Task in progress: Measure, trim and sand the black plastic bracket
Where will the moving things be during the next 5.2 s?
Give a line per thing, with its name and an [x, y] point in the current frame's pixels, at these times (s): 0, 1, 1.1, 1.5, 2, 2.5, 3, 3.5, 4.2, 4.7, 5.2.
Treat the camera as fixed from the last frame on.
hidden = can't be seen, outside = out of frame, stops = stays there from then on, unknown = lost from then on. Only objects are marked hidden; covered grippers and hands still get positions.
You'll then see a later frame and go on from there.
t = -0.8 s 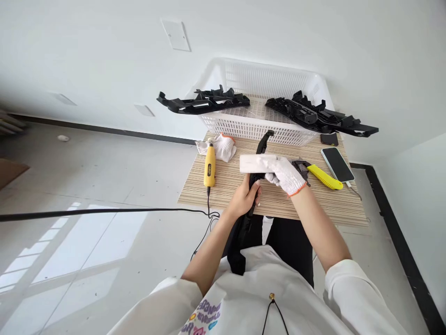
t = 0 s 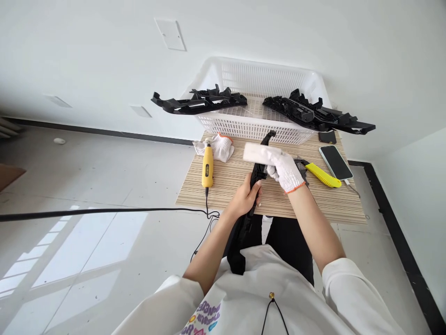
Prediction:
white and grey-green sanding block: [261, 155] [262, 153] [261, 155] [255, 163] [259, 157] [262, 157] [260, 156] [257, 153] [255, 160] [256, 148] [258, 147]

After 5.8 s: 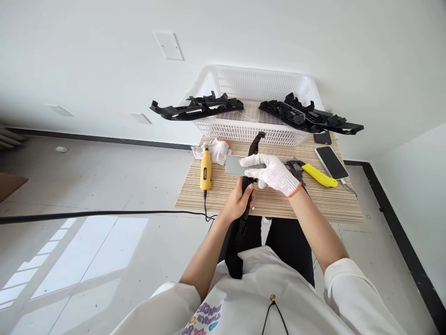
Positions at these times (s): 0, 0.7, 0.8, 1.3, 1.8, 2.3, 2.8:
white and grey-green sanding block: [245, 167] [248, 159] [249, 156] [247, 156] [250, 155] [245, 170] [243, 173]

